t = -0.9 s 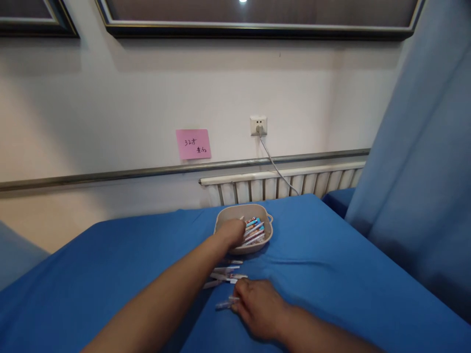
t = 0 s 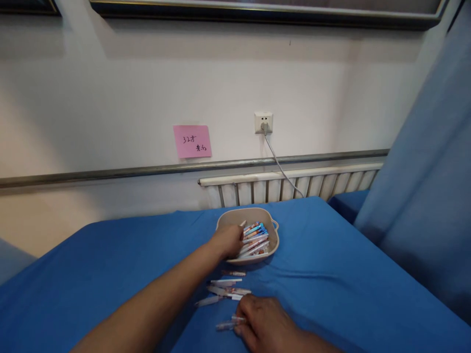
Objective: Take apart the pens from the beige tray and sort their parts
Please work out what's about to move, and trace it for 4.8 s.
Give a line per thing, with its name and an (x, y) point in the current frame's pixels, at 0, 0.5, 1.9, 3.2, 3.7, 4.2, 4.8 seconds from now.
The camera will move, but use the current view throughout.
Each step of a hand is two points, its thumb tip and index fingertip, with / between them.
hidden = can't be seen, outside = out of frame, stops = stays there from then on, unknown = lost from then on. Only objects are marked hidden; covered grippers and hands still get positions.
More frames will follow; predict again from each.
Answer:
beige plastic tray: (248, 234) (248, 234) (248, 234) (263, 246) stops
left hand: (240, 244)/(241, 243) (239, 239)/(239, 238) (240, 245)/(241, 244) (262, 268)/(257, 279) (259, 272)/(263, 266) (263, 261)/(264, 252) (219, 327)/(223, 322)
right hand: (241, 332)/(239, 323) (242, 331)/(240, 322) (242, 336)/(246, 330) (239, 335)/(239, 324) (239, 339)/(240, 324) (238, 343)/(241, 323) (241, 329)/(238, 301)

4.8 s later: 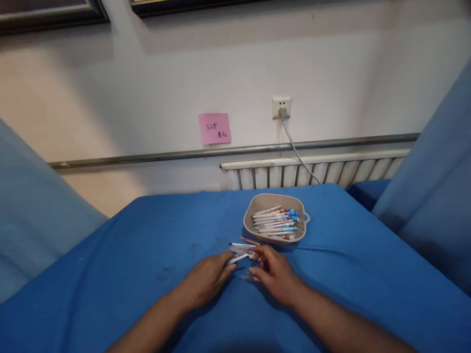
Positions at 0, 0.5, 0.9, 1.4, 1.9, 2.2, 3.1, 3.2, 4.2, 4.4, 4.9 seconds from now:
light blue pen barrel: (238, 259) (222, 268) (229, 276) (231, 273) stops
white pen refill: hidden (254, 255) (250, 270) (251, 277) (252, 267) (244, 265) (246, 268) stops
pale blue pen barrel: hidden hidden hidden hidden hidden hidden (246, 239) (239, 268) (240, 289) (225, 287) (225, 289)
blue pen top: hidden hidden hidden hidden hidden hidden hidden hidden (258, 287) (259, 283) (260, 276)
left hand: (236, 266)/(239, 265) (223, 274)/(228, 273) (230, 283)/(235, 277) (229, 280)/(234, 274) (235, 281)/(241, 273) (232, 271)/(241, 262) (228, 281)/(226, 257) (222, 292)/(223, 261) (230, 293)/(232, 298) (218, 281)/(216, 294) (220, 283)/(220, 292)
right hand: (253, 271)/(251, 254) (262, 257)/(263, 265) (257, 270)/(255, 275) (257, 287)/(255, 282) (255, 276)/(252, 267) (254, 267)/(250, 266) (261, 243)/(261, 251) (248, 272)/(249, 287) (252, 289)/(255, 298) (255, 287)/(256, 294) (251, 286)/(253, 284)

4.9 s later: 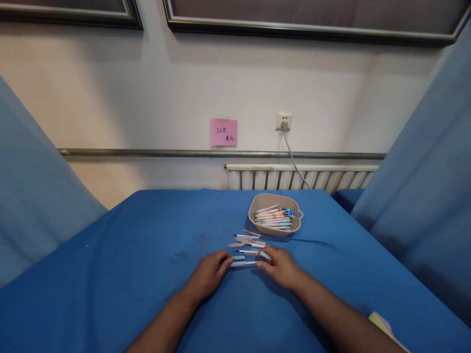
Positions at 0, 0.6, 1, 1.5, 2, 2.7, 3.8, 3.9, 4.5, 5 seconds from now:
blue pen top: (265, 256) (268, 262) (261, 260) (258, 265) (258, 260) (258, 260) (258, 260) (258, 260) hidden hidden
white pen refill: hidden hidden hidden hidden hidden hidden hidden hidden (294, 308) (302, 300)
left hand: (233, 259)/(232, 267) (229, 255)/(228, 262) (233, 261)/(235, 264) (239, 270)/(243, 262) (230, 258)/(233, 252) (233, 270)/(236, 268) (232, 262)/(236, 262) (232, 262)/(237, 262) (244, 272)/(247, 260) (237, 264)/(240, 263)
right hand: (257, 263)/(259, 263) (264, 270)/(266, 270) (265, 266)/(261, 261) (262, 271)/(260, 262) (266, 257)/(265, 255) (266, 257)/(265, 258) (275, 226)/(277, 222) (277, 222)/(278, 219) (254, 262)/(260, 270) (261, 256)/(264, 263)

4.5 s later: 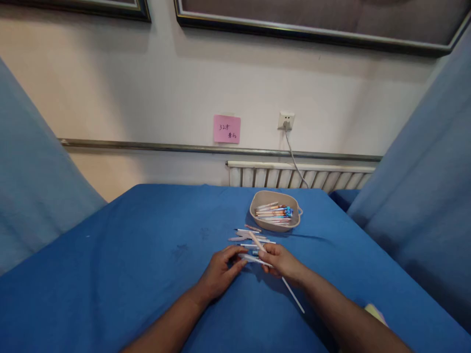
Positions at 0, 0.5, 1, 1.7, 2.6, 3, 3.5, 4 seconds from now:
pale blue pen barrel: (252, 258) (249, 253) (244, 260) (244, 262) (246, 261) (246, 261) (244, 256) (241, 263)
pale pink pen barrel: (257, 241) (261, 239) (262, 245) (261, 246) (262, 245) (262, 245) (269, 240) (258, 254)
white pen refill: (293, 295) (300, 287) (302, 291) (303, 291) (302, 290) (302, 290) (309, 283) hidden
white pen refill: hidden hidden hidden hidden hidden hidden (264, 258) (254, 266)
left hand: (246, 262)/(249, 251) (239, 254)/(242, 255) (242, 263)/(241, 257) (244, 268)/(241, 262) (243, 267)/(239, 262) (242, 265)/(240, 260) (231, 254)/(228, 260) (241, 267)/(240, 267)
right hand: (256, 252)/(261, 260) (262, 247)/(264, 255) (259, 258)/(264, 263) (258, 259)/(263, 263) (259, 257)/(264, 263) (259, 256)/(265, 262) (267, 251)/(274, 257) (260, 271)/(259, 269)

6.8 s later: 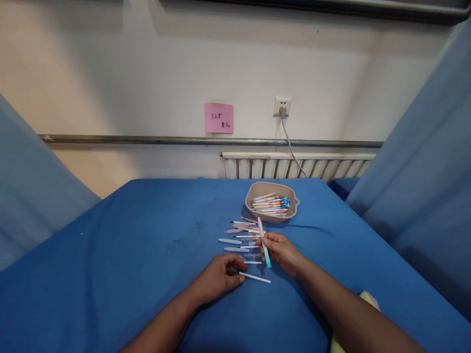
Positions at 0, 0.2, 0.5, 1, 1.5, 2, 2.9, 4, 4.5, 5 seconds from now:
pale pink pen barrel: (261, 231) (252, 243) (244, 261) (243, 267) (240, 267) (240, 269) (243, 271) hidden (238, 244) (238, 244)
white pen refill: (254, 277) (252, 295) (252, 295) (252, 295) (252, 295) (244, 292) hidden hidden hidden hidden
teal pen top: (267, 258) (270, 265) (266, 265) (259, 265) (261, 263) (256, 283) (258, 262) hidden (258, 238) (258, 238)
left hand: (247, 282)/(246, 273) (240, 281)/(240, 274) (241, 268)/(246, 255) (245, 272)/(243, 271) (238, 259)/(242, 258) (237, 264)/(236, 266) (247, 273)/(251, 262) (244, 240)/(250, 224) (232, 246)/(235, 231) (221, 240)/(226, 238)
right hand: (262, 239)/(258, 245) (258, 246)/(252, 257) (253, 258)/(251, 270) (253, 265)/(249, 263) (254, 269)/(250, 261) (254, 295)/(252, 286) (257, 268)/(255, 260) (248, 241)/(245, 222) unknown

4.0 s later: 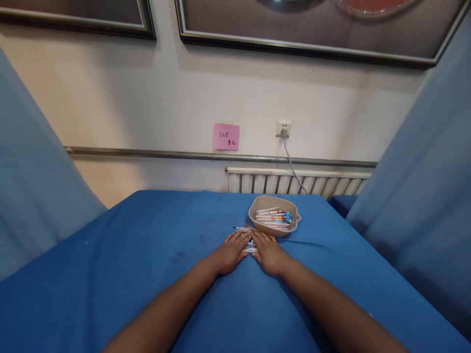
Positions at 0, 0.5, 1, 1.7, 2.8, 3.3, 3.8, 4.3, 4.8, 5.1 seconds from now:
peach patterned pen: hidden hidden (268, 208) (251, 271) (254, 266) (251, 265) (241, 257) (249, 266) stops
left hand: (248, 254)/(254, 237) (237, 259)/(240, 244) (226, 252)/(231, 250) (245, 273)/(249, 270) (246, 269)/(244, 275) (241, 263)/(239, 272) (233, 255)/(228, 271) (248, 268)/(249, 270) (251, 272)/(249, 275) (250, 268)/(247, 274)

